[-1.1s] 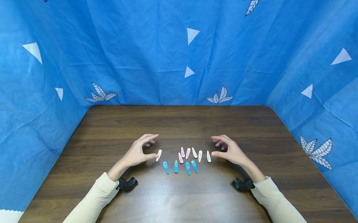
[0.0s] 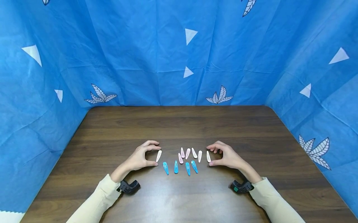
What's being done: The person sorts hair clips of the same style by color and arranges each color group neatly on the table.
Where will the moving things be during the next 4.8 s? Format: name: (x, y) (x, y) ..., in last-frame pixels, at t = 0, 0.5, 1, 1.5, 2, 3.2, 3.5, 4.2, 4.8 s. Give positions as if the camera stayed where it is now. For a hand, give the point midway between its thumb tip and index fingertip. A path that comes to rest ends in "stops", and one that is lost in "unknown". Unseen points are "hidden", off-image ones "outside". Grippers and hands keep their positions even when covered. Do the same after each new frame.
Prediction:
cream hair clip: (159, 155) (159, 156) (159, 155) (159, 154) (160, 146) (169, 120) (169, 122) stops
cream hair clip: (209, 157) (208, 157) (208, 157) (209, 155) (204, 145) (180, 119) (177, 121) (174, 124) (174, 125)
left hand: (159, 158) (159, 158) (159, 158) (160, 156) (161, 148) (169, 121) stops
right hand: (208, 158) (207, 159) (207, 159) (207, 157) (203, 146) (179, 120) (175, 121) (173, 125) (173, 126)

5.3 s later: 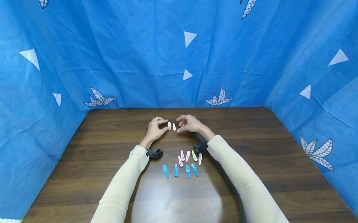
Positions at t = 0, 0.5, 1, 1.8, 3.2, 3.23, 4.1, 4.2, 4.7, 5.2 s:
cream hair clip: (200, 159) (200, 159) (200, 159) (200, 159) (201, 158) (201, 157) (198, 137) (197, 132) (189, 121) (184, 120)
right hand: (176, 126) (194, 135) (201, 150) (199, 161) (199, 161) (200, 160) (198, 139) (197, 134) (189, 123) (183, 121)

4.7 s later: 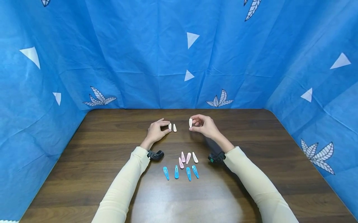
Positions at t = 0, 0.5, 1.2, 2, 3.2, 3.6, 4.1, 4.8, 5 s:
cream hair clip: (191, 123) (185, 121) (180, 125) stops
right hand: (190, 124) (184, 123) (179, 127) (178, 128) (191, 136) (195, 150) (194, 158) stops

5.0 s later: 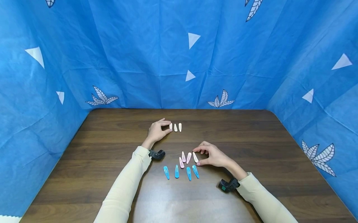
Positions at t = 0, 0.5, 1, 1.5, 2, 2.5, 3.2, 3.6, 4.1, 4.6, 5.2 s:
cream hair clip: (195, 157) (195, 157) (196, 150) (199, 139) (192, 125) (188, 124) (184, 127) stops
right hand: (194, 159) (194, 159) (196, 151) (198, 141) (192, 126) (187, 125) (183, 128) (183, 128) (183, 128) (185, 129) (195, 137)

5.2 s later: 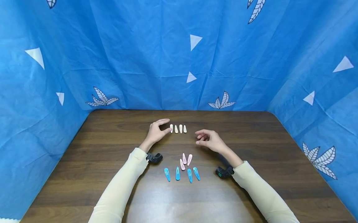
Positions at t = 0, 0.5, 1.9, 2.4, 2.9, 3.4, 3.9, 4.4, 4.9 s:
pink hair clip: (184, 159) (184, 159) (184, 158) (185, 158) (184, 158) (184, 158) (179, 147) (171, 136) (171, 137)
pink hair clip: (190, 159) (190, 159) (190, 160) (190, 160) (189, 160) (191, 158) (191, 150) (184, 138) (179, 138)
left hand: (170, 124) (176, 137) (185, 158) (185, 159) (185, 160) (185, 160) (179, 148) (171, 136) (171, 137)
right hand: (196, 139) (197, 149) (190, 161) (189, 162) (187, 163) (188, 162) (189, 152) (183, 140) (177, 140)

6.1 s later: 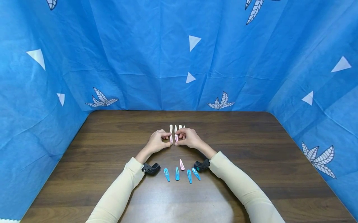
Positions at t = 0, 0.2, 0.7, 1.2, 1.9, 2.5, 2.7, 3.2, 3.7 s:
right hand: (174, 140) (174, 140) (174, 140) (178, 144) (182, 159) (181, 162) (181, 162) (180, 164) (179, 166)

